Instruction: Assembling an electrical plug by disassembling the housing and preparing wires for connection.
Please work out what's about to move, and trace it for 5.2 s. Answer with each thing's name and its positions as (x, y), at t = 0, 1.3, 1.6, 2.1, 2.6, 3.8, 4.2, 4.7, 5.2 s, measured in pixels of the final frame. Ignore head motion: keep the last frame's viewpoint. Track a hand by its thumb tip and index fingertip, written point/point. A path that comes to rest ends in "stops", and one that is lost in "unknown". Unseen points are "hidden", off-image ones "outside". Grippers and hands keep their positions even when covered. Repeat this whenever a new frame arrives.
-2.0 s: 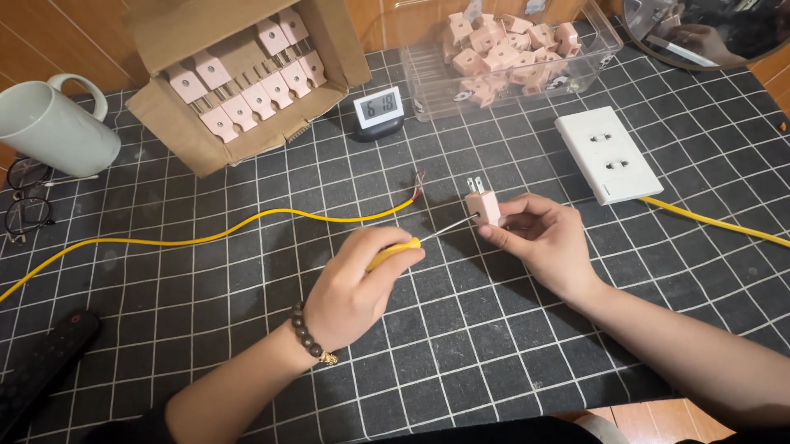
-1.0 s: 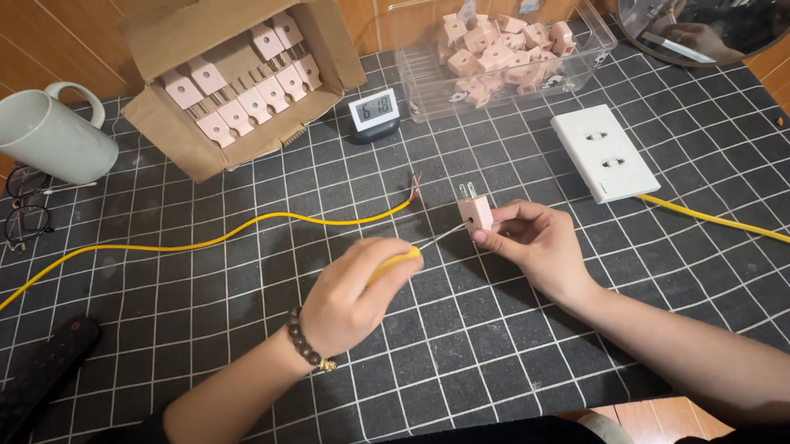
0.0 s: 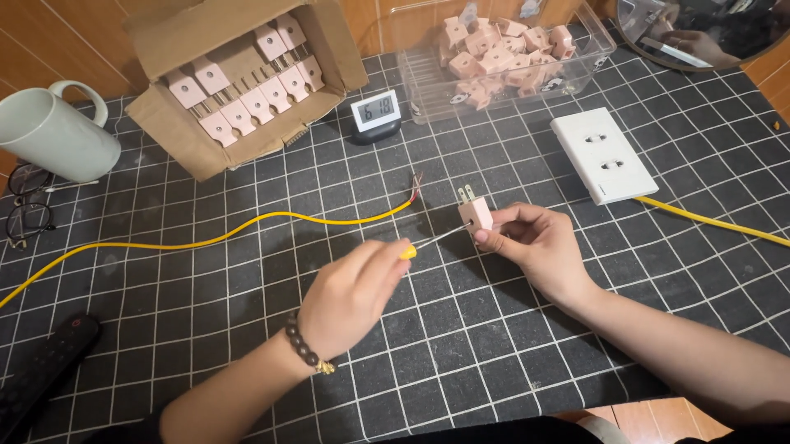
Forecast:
yellow-handled screwdriver: (407, 252) (414, 257) (416, 261) (417, 260) (419, 262) (416, 281) (425, 276) (414, 268) (414, 264)
pink electrical plug: (475, 215) (494, 200) (501, 202) (500, 213) (511, 216) (485, 229) (480, 237) (505, 203) (501, 211)
left hand: (404, 263)/(411, 247) (396, 262)/(414, 258) (398, 263)/(423, 264) (406, 276)/(420, 256) (394, 251)/(435, 260) (421, 290)/(428, 283) (411, 288)/(415, 266) (419, 281)/(418, 254) (413, 271)/(426, 256)
right hand: (475, 236)/(483, 222) (489, 226)/(490, 206) (492, 229)/(505, 212) (495, 238)/(510, 220) (502, 239)/(528, 217) (483, 252)/(490, 231) (481, 255)/(487, 242) (492, 227)/(491, 184) (522, 210)/(484, 182)

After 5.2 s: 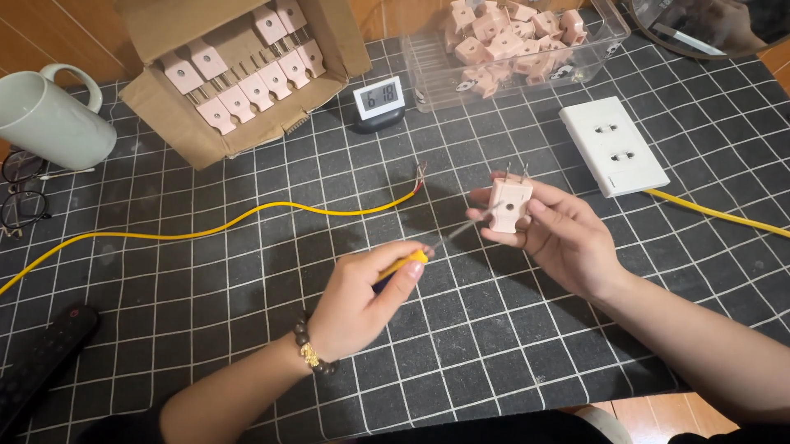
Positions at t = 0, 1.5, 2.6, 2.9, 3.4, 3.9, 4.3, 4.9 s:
yellow-handled screwdriver: (418, 257) (405, 248) (408, 247) (407, 244) (408, 250) stops
pink electrical plug: (509, 203) (494, 215) stops
left hand: (418, 264)/(431, 249) (400, 243)/(409, 237) (393, 242)/(405, 229) (400, 247)/(410, 230) (393, 246)/(408, 228) (406, 252)/(419, 243) (407, 250)/(421, 241) (406, 255)/(414, 237)
right hand: (531, 202)/(491, 172) (489, 235)/(488, 192) (492, 228)/(489, 194) stops

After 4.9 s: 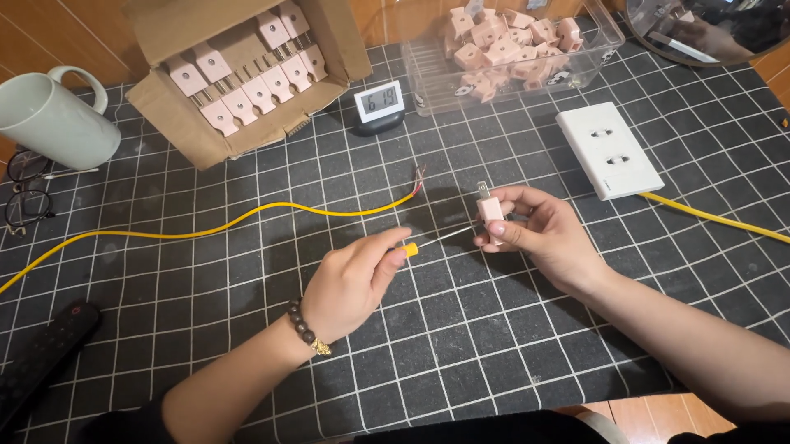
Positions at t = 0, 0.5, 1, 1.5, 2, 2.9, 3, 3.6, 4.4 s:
yellow-handled screwdriver: (410, 249) (417, 245) (415, 240) (416, 259) (443, 246) stops
pink electrical plug: (490, 212) (492, 212) (503, 206) (485, 233) (431, 256) hidden hidden (256, 37) (256, 37)
left hand: (403, 255)/(411, 238) (407, 254)/(419, 243) (404, 249)/(419, 242) (416, 263)/(421, 242) (404, 261)/(411, 235) (261, 59)/(266, 54) (260, 59)/(264, 53) (277, 84)/(280, 72) (537, 31)/(491, 75)
right hand: (487, 226)/(483, 196) (489, 225)/(485, 195) (496, 222)/(501, 182) (482, 255)/(493, 215) (463, 295)/(465, 249) (474, 311)/(469, 304) stops

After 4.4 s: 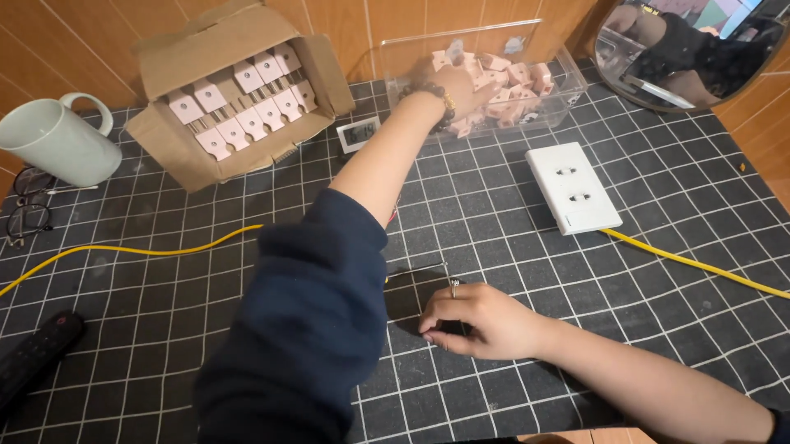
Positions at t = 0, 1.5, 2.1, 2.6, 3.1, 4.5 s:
yellow-handled screwdriver: (397, 275) (368, 275) (353, 282) stops
pink electrical plug: hidden (461, 238) (458, 253) (449, 257) (448, 254) (450, 247)
left hand: (502, 79)/(463, 116) (362, 278)/(376, 257) (364, 290)/(372, 274) (357, 289)/(375, 280) (351, 296)/(373, 289) (362, 293)/(373, 274)
right hand: (428, 340)/(423, 333) (478, 227)/(436, 226) (453, 256)/(433, 240) (464, 255)/(427, 233) (456, 265)/(435, 231) (463, 246)/(431, 226)

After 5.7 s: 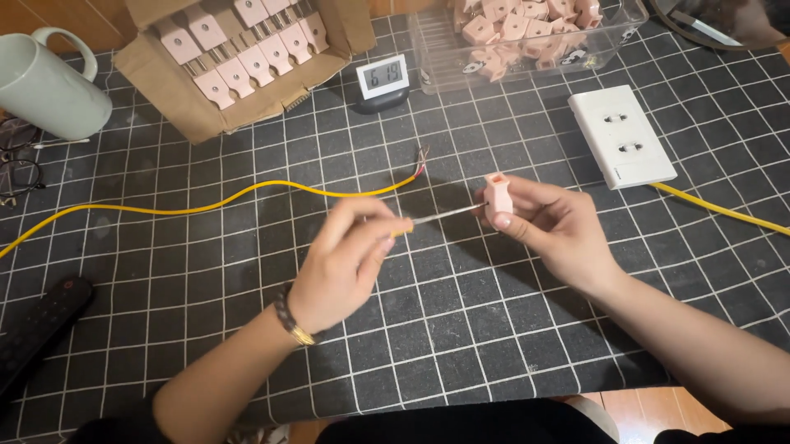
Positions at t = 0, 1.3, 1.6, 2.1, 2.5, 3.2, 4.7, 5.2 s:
yellow-handled screwdriver: (402, 227) (412, 245) (413, 245) (402, 240) (408, 233) (405, 227) stops
left hand: (391, 240)/(409, 217) (399, 252)/(423, 243) (403, 257)/(413, 236) (405, 252)/(411, 225) (390, 234)/(405, 227) (398, 237)/(408, 203) (399, 237)/(409, 209) (392, 233)/(403, 207)
right hand: (493, 223)/(490, 174) (509, 205)/(476, 184) (503, 215)/(475, 189) (484, 224)/(476, 181) (490, 221)/(486, 176) (487, 219)/(482, 179) (487, 226)/(479, 183) (485, 228)/(477, 187)

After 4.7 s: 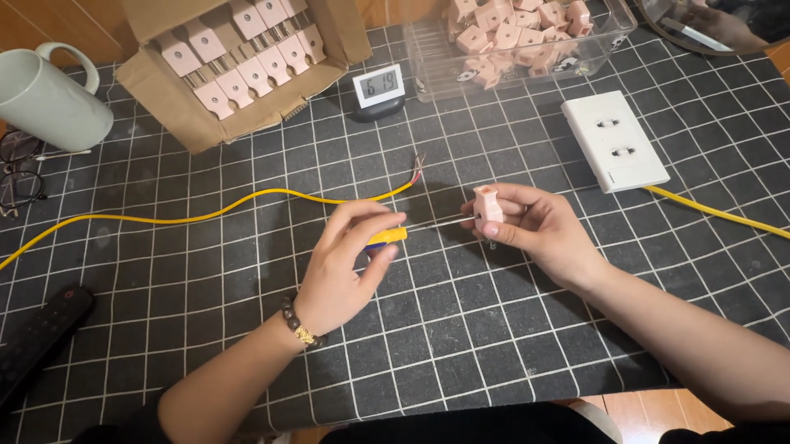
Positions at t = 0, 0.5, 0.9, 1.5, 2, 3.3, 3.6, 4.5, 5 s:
yellow-handled screwdriver: (396, 233) (395, 236) (397, 236) (395, 238) (399, 234) (408, 254) (408, 253) (406, 255) (410, 259)
pink electrical plug: (488, 211) (485, 214) (486, 217) (487, 218) (489, 214) (496, 202) (496, 193) (535, 162) (512, 181)
pink plug housing half: hidden hidden hidden hidden hidden hidden (515, 190) (488, 197) (488, 197)
left hand: (394, 244)/(403, 216) (387, 241)/(397, 214) (388, 242)/(402, 220) (392, 243)/(399, 219) (393, 245)/(404, 221) (403, 259)/(414, 246) (403, 258)/(415, 246) (404, 261)/(413, 248) (405, 265)/(414, 254)
right hand: (480, 233)/(472, 191) (479, 235)/(471, 194) (477, 237)/(470, 201) (476, 243)/(470, 202) (479, 238)/(474, 198) (487, 208)/(490, 193) (492, 204)/(505, 187) (517, 182)/(530, 139) (500, 187)/(511, 173)

